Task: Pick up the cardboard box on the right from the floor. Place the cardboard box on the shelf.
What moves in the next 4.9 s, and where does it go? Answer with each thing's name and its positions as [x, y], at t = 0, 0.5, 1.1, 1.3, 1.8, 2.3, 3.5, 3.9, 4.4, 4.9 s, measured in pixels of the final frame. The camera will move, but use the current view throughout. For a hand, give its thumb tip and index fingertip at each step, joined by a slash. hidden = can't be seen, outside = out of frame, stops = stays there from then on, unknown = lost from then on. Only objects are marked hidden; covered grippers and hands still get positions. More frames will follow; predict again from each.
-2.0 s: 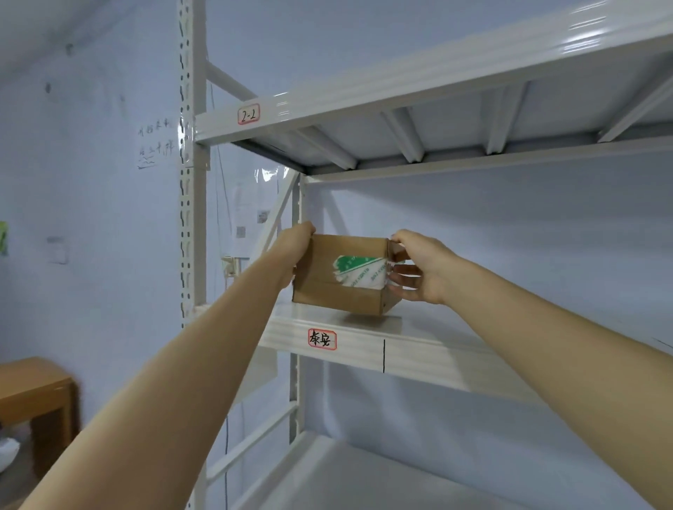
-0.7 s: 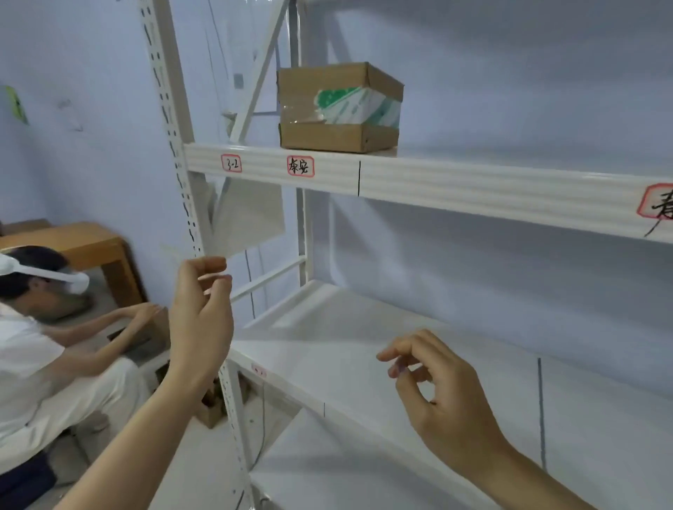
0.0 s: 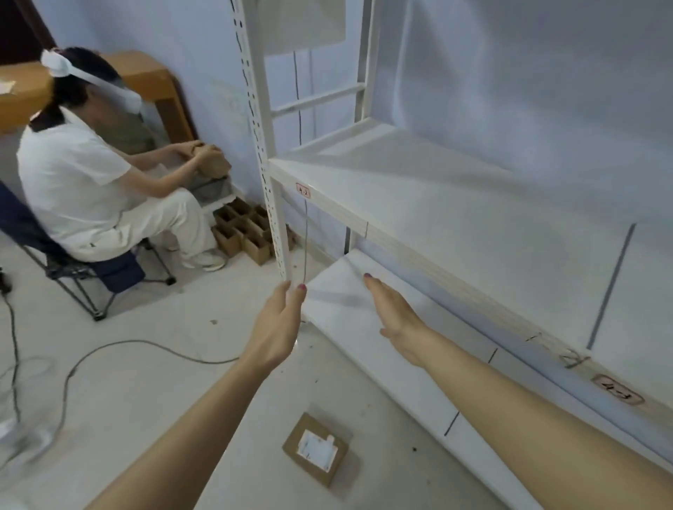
cardboard box with white shipping label: [316, 449] [316, 449] [316, 449] [316, 449] [321, 447] [317, 414] hidden hidden hidden hidden
left hand: [299, 284]/[290, 277] [295, 412]/[282, 405] [300, 442]/[291, 454] [303, 443]/[301, 455] [305, 439]/[303, 446] [296, 409]/[299, 407] outside unknown
right hand: [366, 277]/[366, 278] [350, 386]/[354, 382] [341, 423]/[342, 430] [341, 427]/[340, 435] [340, 441]/[333, 450] [338, 415]/[331, 411] outside unknown

